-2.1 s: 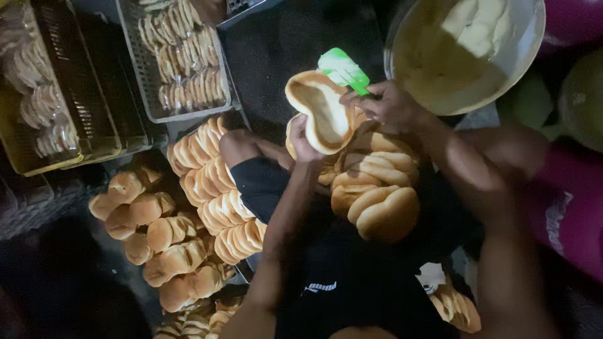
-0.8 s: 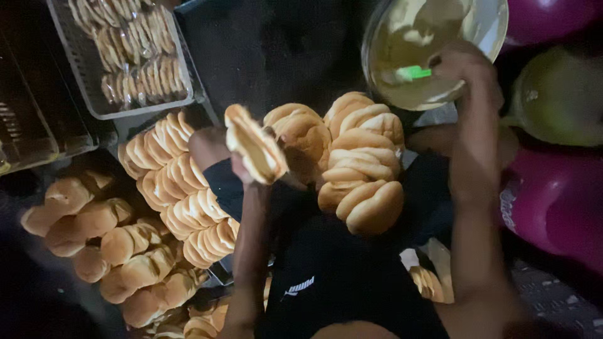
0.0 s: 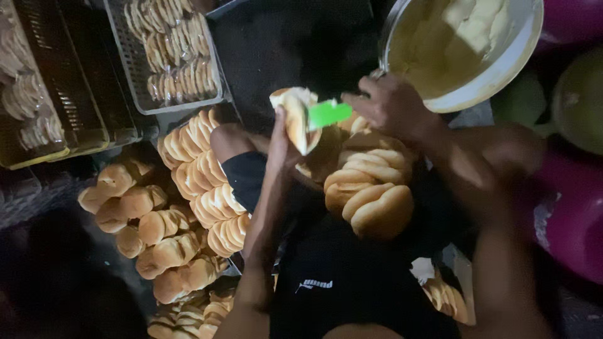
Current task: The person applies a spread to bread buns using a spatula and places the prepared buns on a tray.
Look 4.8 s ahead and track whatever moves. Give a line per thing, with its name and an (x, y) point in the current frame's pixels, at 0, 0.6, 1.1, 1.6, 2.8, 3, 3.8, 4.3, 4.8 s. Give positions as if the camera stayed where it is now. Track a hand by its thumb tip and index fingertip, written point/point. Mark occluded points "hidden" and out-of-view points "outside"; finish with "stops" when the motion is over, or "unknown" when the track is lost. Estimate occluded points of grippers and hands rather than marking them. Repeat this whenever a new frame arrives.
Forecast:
green spatula: (330, 114) (400, 49) (435, 49) hidden (324, 115) (331, 111) (418, 40) (422, 59) (424, 74)
split bread bun: (297, 118) (262, 69) (287, 34) (289, 45) hidden hidden hidden hidden hidden
split bread bun: hidden (312, 143) (312, 143) (313, 157) (294, 126) (302, 119) (282, 83) (273, 41) (273, 41)
left hand: (281, 108)/(303, 102) (275, 68)/(267, 61) (291, 57)/(278, 32) (312, 147)/(308, 129) (286, 102)/(303, 103) (296, 112)/(311, 107) (295, 77)/(291, 61) (308, 123)/(307, 103) (320, 136)/(315, 103)
right hand: (356, 113)/(344, 99) (435, 61)/(427, 48) (455, 65)/(462, 57) (434, 91)/(431, 82) (355, 115)/(339, 103) (361, 116)/(342, 100) (447, 53)/(443, 39) (425, 78)/(422, 69) (451, 80)/(446, 67)

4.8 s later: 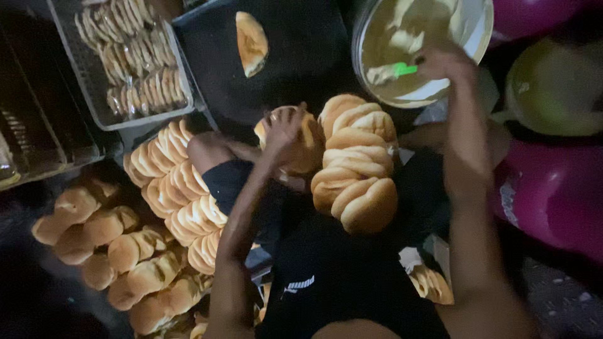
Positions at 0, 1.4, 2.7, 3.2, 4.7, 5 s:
green spatula: (396, 71) (364, 44) hidden (397, 54) (372, 74) (370, 75)
split bread bun: (290, 138) (268, 91) (313, 18) stops
split bread bun: hidden (295, 145) (290, 138) (259, 116) (248, 84) (280, 27)
left hand: (305, 135)/(298, 103) (270, 93)/(261, 77) (319, 151)/(317, 129) (262, 126)/(263, 106) (276, 75)/(267, 69) (297, 54)/(289, 54)
right hand: (420, 75)/(415, 63) (403, 56)/(394, 42) (388, 50)/(385, 54) (413, 76)/(410, 60) (399, 83)/(400, 68) (396, 84)/(396, 67)

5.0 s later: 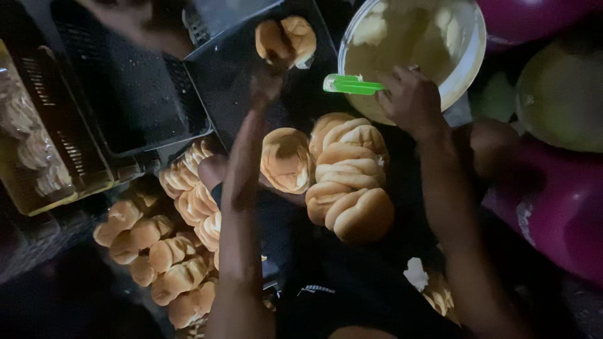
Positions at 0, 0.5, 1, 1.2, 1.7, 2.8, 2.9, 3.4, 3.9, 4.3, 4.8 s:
green spatula: (352, 86) (378, 55) (423, 35) (411, 49) (409, 24) (288, 155) (287, 154) (338, 109) (365, 97) (368, 96) (410, 46)
split bread bun: hidden hidden hidden hidden (254, 185) (243, 166) (238, 168) (228, 124) (263, 95) (265, 44) (265, 44)
split bread bun: hidden hidden (327, 108) (313, 79) (313, 79) (313, 79) (313, 79) (313, 79) (313, 79) (316, 83) (258, 165)
stack of bread buns: (351, 201) (350, 201) (298, 198) (285, 158) (275, 163) (266, 181) stops
left hand: (290, 64)/(284, 64) (365, 234)/(367, 179) (285, 205)/(286, 168) (279, 166)/(265, 128) (289, 168)/(286, 146) (254, 134)/(272, 123) (249, 135)/(268, 125) (242, 117)/(246, 105) (274, 88)/(262, 74) (302, 76)/(283, 76) (278, 185)/(274, 173)
right hand: (380, 93)/(377, 76) (403, 71)/(403, 54) (434, 58)/(432, 47) (419, 63)/(424, 51) (411, 56)/(411, 46) (310, 146)/(292, 138) (311, 141)/(296, 137) (365, 116)/(350, 104) (394, 106)/(385, 88) (391, 109)/(388, 85) (414, 73)/(416, 65)

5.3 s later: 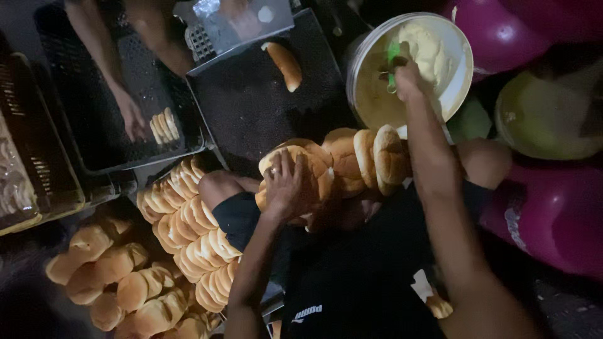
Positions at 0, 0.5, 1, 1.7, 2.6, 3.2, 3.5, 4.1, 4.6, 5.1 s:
green spatula: (393, 58) (347, 102) (298, 161) (389, 109) (407, 102) (428, 95) (431, 98) (461, 94) (459, 87) (363, 139)
split bread bun: (292, 174) (287, 145) (268, 163) (230, 114) (328, 43) (328, 43) (328, 43) (328, 43) (328, 43) hidden
split bread bun: hidden hidden hidden hidden hidden hidden hidden hidden (406, 169) (333, 176)
stack of bread buns: (366, 160) (366, 160) (366, 160) (366, 160) (366, 160) (309, 159) (307, 145) (327, 153) stops
left hand: (290, 180)/(298, 153) (265, 141)/(287, 135) (260, 151)/(279, 144) (243, 117)/(234, 106) (351, 208)/(357, 199) (322, 212)/(328, 182) (314, 184)/(317, 168) (379, 170)/(373, 161) (386, 172)/(378, 161) (361, 204)/(319, 153)
right hand: (396, 68)/(394, 55) (372, 110)/(370, 103) (323, 157)/(305, 147) (392, 120)/(391, 106) (405, 106)/(407, 98) (425, 104)/(424, 95) (424, 106)/(424, 102) (450, 103)/(447, 96) (450, 105)/(440, 114) (353, 186)/(352, 169)

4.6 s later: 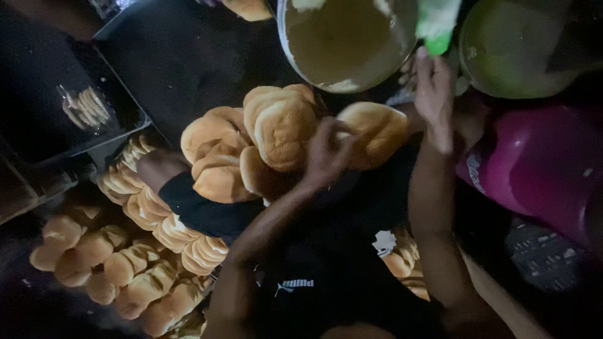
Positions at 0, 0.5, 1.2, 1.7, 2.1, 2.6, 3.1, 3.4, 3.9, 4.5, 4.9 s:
green spatula: (436, 26) (315, 109) (323, 58) (326, 35) (321, 35) (315, 34) (312, 54) (309, 69) (304, 101) (253, 134) (248, 147)
split bread bun: (372, 135) (271, 165) (221, 196) (204, 209) (211, 198) (210, 187) (210, 172) (209, 165) (226, 152) (215, 163) (224, 154)
left hand: (350, 140)/(342, 127) (312, 188)/(264, 131) (196, 196)/(227, 157) (183, 208)/(224, 164) (184, 206)/(215, 161) (190, 193)/(219, 151) (168, 179)/(194, 144) (174, 168)/(199, 141) (195, 144)/(231, 110) (186, 147)/(221, 123) (210, 132)/(229, 119)
right hand: (424, 52)/(415, 63) (308, 164)/(307, 144) (424, 21)/(433, 19) (349, 51)/(359, 48) (393, 18)/(398, 12) (333, 46)/(336, 41) (335, 41)/(340, 36) (338, 44)/(342, 39) (329, 104)/(337, 97) (276, 131)/(280, 122) (278, 126)/(254, 125)

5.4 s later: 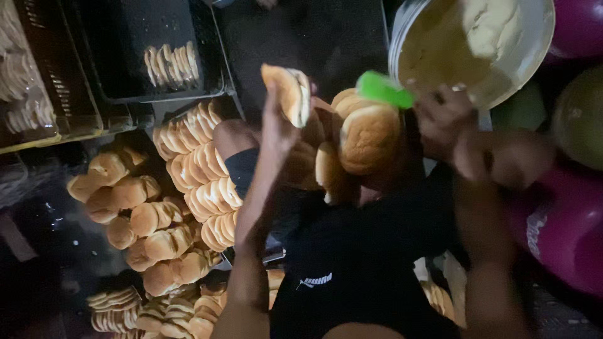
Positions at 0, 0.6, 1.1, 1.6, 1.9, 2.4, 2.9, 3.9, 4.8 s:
green spatula: (384, 90) (410, 88) (447, 56) (439, 59) (435, 61) (428, 64) (319, 118) (325, 132) (398, 95)
split bread bun: (287, 94) (299, 62) (313, 12) hidden hidden hidden hidden hidden hidden
split bread bun: (329, 172) (329, 172) (329, 172) (290, 173) (305, 159) (297, 153) (287, 131) (265, 117) (295, 45)
left hand: (280, 86)/(297, 80) (304, 51)/(294, 40) (315, 155)/(311, 138) (264, 180)/(265, 160) (301, 166)/(276, 145) (274, 153)/(276, 122) (277, 135)/(291, 112) (261, 110)/(274, 97) (291, 61)/(284, 40)
right hand: (416, 108)/(408, 94) (438, 107)/(438, 87) (456, 85)/(464, 72) (433, 73)/(437, 68) (436, 69)/(437, 65) (451, 85)/(453, 73) (341, 126)/(347, 118) (361, 123)/(345, 111) (424, 111)/(423, 92)

